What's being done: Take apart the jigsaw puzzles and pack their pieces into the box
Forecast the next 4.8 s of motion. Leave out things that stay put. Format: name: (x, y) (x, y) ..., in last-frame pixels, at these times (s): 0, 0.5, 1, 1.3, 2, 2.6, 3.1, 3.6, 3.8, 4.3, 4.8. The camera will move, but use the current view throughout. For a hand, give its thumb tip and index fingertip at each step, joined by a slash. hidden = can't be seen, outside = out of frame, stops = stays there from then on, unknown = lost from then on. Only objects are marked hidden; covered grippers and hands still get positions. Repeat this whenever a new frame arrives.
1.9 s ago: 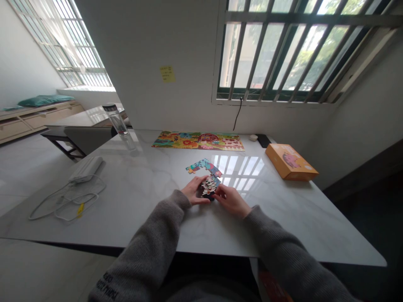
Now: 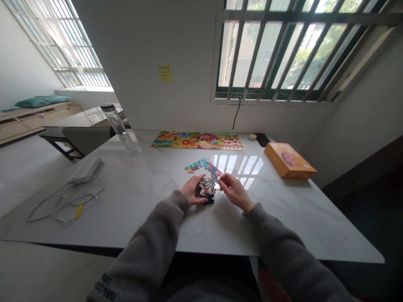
stack of puzzle pieces: (205, 188) (201, 187) (199, 183) (199, 185) (203, 190) (203, 189) (203, 189) (198, 183) stops
red and blue puzzle piece: (217, 180) (215, 181) (216, 186) (211, 190) hidden hidden hidden hidden hidden hidden hidden
dark blue and red puzzle piece: (215, 171) (215, 171) (215, 171) (215, 171) (215, 171) (214, 170) (219, 173) (217, 183) (214, 190) (205, 191) hidden
left hand: (206, 200)/(206, 175) (200, 196)/(202, 173) (201, 192)/(199, 171) (199, 199)/(197, 170) (201, 200)/(205, 177) (202, 200)/(205, 177) (202, 199)/(205, 176) (198, 195)/(199, 172) (198, 197)/(197, 171) stops
right hand: (218, 182)/(219, 184) (212, 183)/(214, 173) (216, 183)/(218, 184) (209, 193)/(211, 193) (219, 174)/(220, 170) (215, 175)/(217, 171) (220, 173)/(219, 172) (217, 180)/(219, 185) (212, 189)/(215, 189) (212, 193)/(203, 192) (205, 193)/(199, 193)

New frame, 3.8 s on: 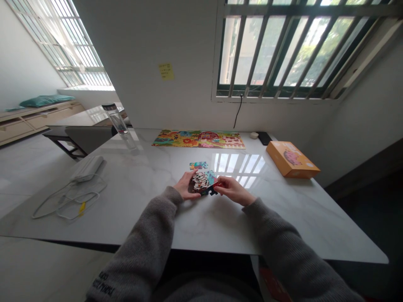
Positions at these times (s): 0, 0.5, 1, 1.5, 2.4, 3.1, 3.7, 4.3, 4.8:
dark blue and red puzzle piece: (214, 189) (206, 189) hidden hidden hidden hidden hidden hidden hidden
teal and pink puzzle piece: (212, 177) (212, 177) (212, 177) (212, 179) (216, 191) (205, 191) (220, 195) (207, 190) hidden
right hand: (213, 188)/(216, 188) (212, 192)/(203, 191) (206, 191)/(199, 192) (211, 186)/(217, 180) (219, 180)/(214, 173) (205, 195)/(199, 194) (218, 200)/(221, 193) (208, 193)/(203, 192) (210, 186)/(207, 181)

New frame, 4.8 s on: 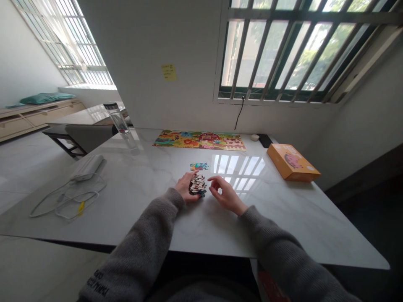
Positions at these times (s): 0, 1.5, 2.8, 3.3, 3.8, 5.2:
teal puzzle piece: (205, 166) (217, 192) hidden hidden hidden hidden
orange and green puzzle piece: (195, 167) (195, 167) (199, 169) (205, 169) (219, 180) hidden
right hand: (211, 188)/(208, 182) (216, 186)/(213, 182) (199, 172)/(204, 169) (207, 171)/(208, 169) (217, 182)/(221, 180) (222, 193)/(218, 191)

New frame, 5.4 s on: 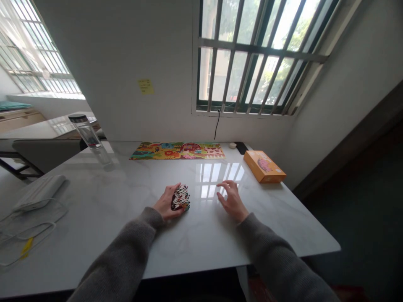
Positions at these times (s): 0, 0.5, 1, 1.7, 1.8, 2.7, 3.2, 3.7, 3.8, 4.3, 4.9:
stack of puzzle pieces: (181, 198) (182, 198) (176, 197) (161, 189) (161, 190) (153, 187) (162, 191) (173, 189) (175, 189) (175, 195) (181, 183)
orange puzzle box: (264, 166) (263, 166) (232, 179) (200, 183) (200, 183) (199, 188) (202, 184) (202, 193) (201, 193) (202, 200) (197, 199)
left hand: (183, 208)/(182, 184) (182, 207)/(182, 184) (178, 207)/(176, 181) (164, 193)/(164, 174) (165, 194)/(164, 174) (157, 190)/(152, 173) (171, 200)/(161, 174) unknown
right hand: (219, 193)/(217, 186) (262, 176)/(278, 168) (243, 193)/(249, 175) (222, 197)/(223, 184) (221, 198)/(221, 187) (225, 183)/(221, 179) (218, 164)/(214, 166) (213, 175)/(218, 166) (215, 174)/(220, 164) (186, 208)/(174, 180) (186, 192)/(186, 172)

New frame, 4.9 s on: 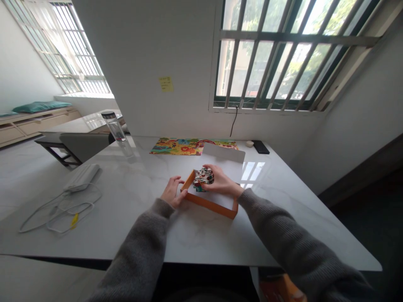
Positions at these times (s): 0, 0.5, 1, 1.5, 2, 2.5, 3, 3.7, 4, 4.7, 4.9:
stack of puzzle pieces: (203, 178) (198, 186) (198, 184) (158, 187) stops
orange puzzle box: (213, 195) (213, 196) (212, 189) (215, 187) (214, 186) (213, 188) (198, 186) (180, 184) (175, 181) (163, 176) (163, 176)
left hand: (185, 189)/(184, 182) (188, 194)/(185, 190) (189, 194)/(186, 193) (190, 192)/(187, 193) (191, 193)/(188, 194) (191, 195)/(187, 197) (183, 185)/(180, 181) (153, 177)/(152, 180) unknown
right hand: (203, 187)/(203, 167) (196, 198)/(195, 177) (203, 191)/(204, 174) (200, 196)/(206, 190) (202, 205)/(206, 207) (214, 193)/(211, 191) unknown

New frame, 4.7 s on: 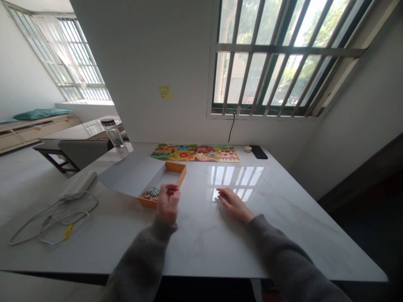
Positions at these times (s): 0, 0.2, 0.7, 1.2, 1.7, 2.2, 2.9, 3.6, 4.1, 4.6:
pink farm jigsaw puzzle: (217, 153) (217, 153) (217, 153) (217, 153) (217, 153) (219, 150) (221, 154) (221, 170) (222, 175) (217, 184)
left hand: (176, 191)/(176, 187) (210, 194)/(209, 184) (206, 174)/(204, 169) (204, 168)/(200, 164) (204, 167)/(199, 162) (203, 165)/(199, 161) (205, 169)/(201, 167) (201, 192)/(198, 185) (197, 189)/(195, 186) (189, 201)/(186, 195)
right hand: (221, 198)/(216, 191) (223, 196)/(218, 189) (232, 174)/(231, 170) (232, 171)/(231, 167) (233, 170)/(234, 166) (236, 165)/(239, 159) (240, 169)/(240, 165) (248, 191)/(248, 182) (250, 186)/(252, 181) (247, 190)/(248, 184)

